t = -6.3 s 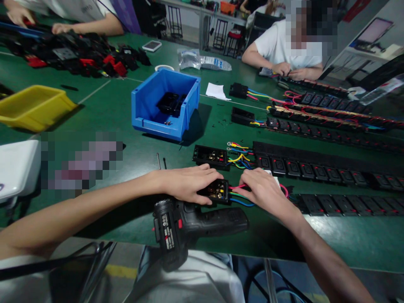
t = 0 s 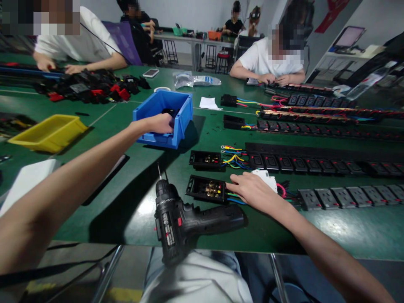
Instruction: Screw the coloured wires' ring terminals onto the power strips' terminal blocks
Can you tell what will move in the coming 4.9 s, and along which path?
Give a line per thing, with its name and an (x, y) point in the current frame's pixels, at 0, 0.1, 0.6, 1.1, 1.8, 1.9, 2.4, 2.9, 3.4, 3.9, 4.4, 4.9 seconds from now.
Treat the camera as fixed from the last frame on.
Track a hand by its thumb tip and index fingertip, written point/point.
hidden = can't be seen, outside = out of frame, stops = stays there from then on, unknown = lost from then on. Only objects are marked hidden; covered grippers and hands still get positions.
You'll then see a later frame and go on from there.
left hand: (175, 129)/(170, 130) (172, 128)/(169, 129) (190, 161)/(191, 165) (217, 177)/(220, 176) (217, 181)/(219, 180) (217, 182)/(219, 181) (218, 184)/(218, 185) (217, 184)/(218, 182) (218, 183)/(220, 183) (218, 182)/(219, 184) (220, 186)/(219, 185) (218, 183)/(218, 183)

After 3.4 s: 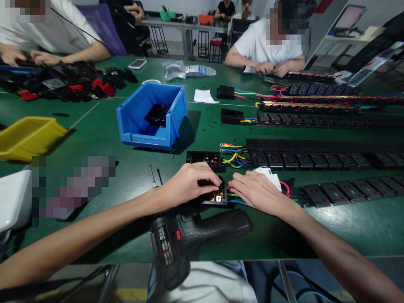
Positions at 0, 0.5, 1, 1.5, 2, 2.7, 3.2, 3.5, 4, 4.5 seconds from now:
red wire with ring terminal: hidden hidden hidden hidden (229, 189) (230, 188) (231, 186) (232, 188) (237, 189) (239, 190)
left hand: (219, 190)/(222, 189) (219, 188)/(220, 190) (222, 191)/(220, 190) (220, 189)/(219, 188) (222, 187)/(219, 188) (220, 191)/(220, 190) (219, 197)/(223, 192) (215, 210)/(223, 190) (216, 201)/(222, 188) (215, 202)/(221, 189)

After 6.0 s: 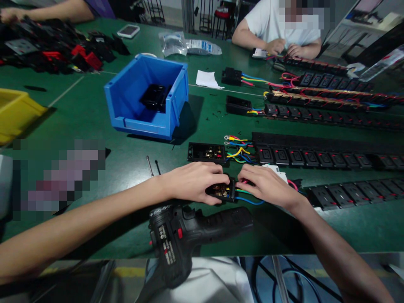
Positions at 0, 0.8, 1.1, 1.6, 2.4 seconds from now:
right hand: (238, 186)/(241, 183) (237, 196)/(233, 187) (182, 248)/(182, 218) (190, 232)/(183, 219) (184, 234)/(167, 210)

